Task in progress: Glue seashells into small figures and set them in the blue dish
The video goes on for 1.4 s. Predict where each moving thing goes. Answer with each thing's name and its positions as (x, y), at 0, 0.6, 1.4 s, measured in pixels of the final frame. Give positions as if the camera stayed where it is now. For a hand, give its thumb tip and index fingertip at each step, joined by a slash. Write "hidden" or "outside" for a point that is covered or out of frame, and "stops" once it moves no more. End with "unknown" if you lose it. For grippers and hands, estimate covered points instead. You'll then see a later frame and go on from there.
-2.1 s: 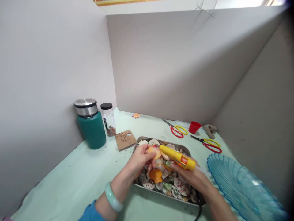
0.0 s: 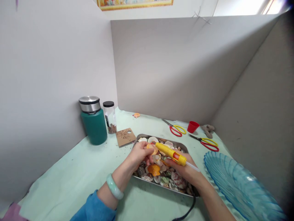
left hand: (157, 150)/(153, 150) (156, 149)/(152, 149) (151, 146)/(151, 147)

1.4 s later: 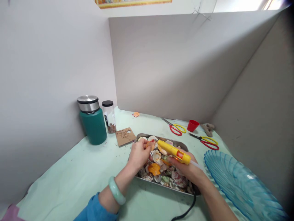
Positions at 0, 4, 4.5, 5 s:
left hand: (151, 145)/(151, 147) (155, 145)/(155, 147) (155, 144)/(154, 145) (158, 146)/(154, 145)

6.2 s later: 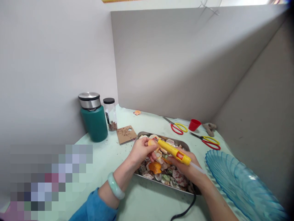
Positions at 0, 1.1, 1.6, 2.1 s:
yellow hot glue gun: (175, 152) (181, 152) stops

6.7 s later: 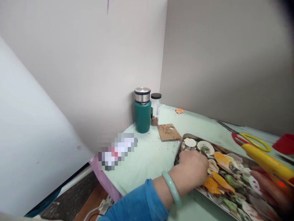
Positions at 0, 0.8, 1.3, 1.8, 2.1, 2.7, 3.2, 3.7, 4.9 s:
yellow hot glue gun: hidden (280, 173) (277, 169) (281, 170) (275, 169) (279, 169) outside outside outside
orange seashell piece with pink tip: hidden (205, 151) (227, 169) (224, 160) (223, 160) (219, 158) (229, 163) (234, 166) (238, 169)
left hand: (200, 171)/(200, 168) (204, 154)/(205, 156) (223, 175)/(221, 172) (236, 175)/(231, 170) (237, 174)/(228, 165) (238, 170)/(227, 163) (248, 168)/(237, 168) (250, 169)/(242, 176) (252, 167)/(247, 171)

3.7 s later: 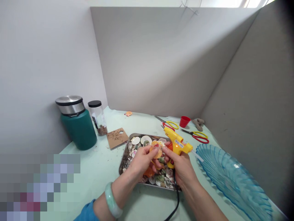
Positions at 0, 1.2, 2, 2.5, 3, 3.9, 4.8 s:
yellow hot glue gun: (177, 141) (180, 143) (177, 143) (176, 143) (172, 147) (169, 149) (168, 149)
orange seashell piece with pink tip: (156, 150) (157, 152) (157, 152) (156, 152) (145, 143) stops
left hand: (161, 149)/(161, 155) (161, 147)/(163, 150) (161, 147)/(161, 148) (160, 147)/(159, 148) (148, 139)/(149, 140) (147, 139)/(148, 140) (147, 140)/(150, 143)
right hand: (164, 146)/(167, 143) (165, 147)/(168, 144) (164, 147)/(166, 145) (164, 146)/(166, 145) (164, 152)/(164, 154) (162, 154)/(161, 153) (161, 154)/(160, 153)

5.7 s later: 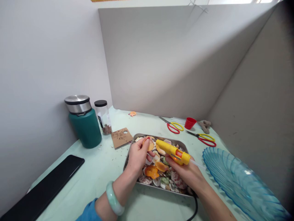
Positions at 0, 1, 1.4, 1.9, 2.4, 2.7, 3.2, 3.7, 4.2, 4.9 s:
yellow hot glue gun: (173, 152) (173, 153) (173, 153) (174, 152) (174, 152) (174, 152) (173, 152) (174, 153) (183, 146) (188, 147)
orange seashell piece with pink tip: (150, 145) (151, 147) (150, 146) (149, 144) (150, 144) (149, 144) (151, 146) (152, 147) (156, 149) (163, 153)
left hand: (150, 140)/(153, 142) (154, 142)/(156, 146) (154, 142)/(156, 147) (152, 140)/(153, 144) (152, 141)/(153, 145) (150, 139)/(152, 144) (152, 140)/(154, 143) (154, 142)/(156, 143) (157, 143)/(160, 145) (166, 151)/(169, 149)
right hand: (167, 157)/(165, 154) (166, 158)/(163, 152) (166, 158)/(163, 151) (166, 156)/(165, 153) (166, 157)/(165, 154) (167, 157)/(165, 153) (166, 157)/(165, 153) (167, 157)/(165, 154) (172, 151)/(172, 151) (173, 151)/(174, 148)

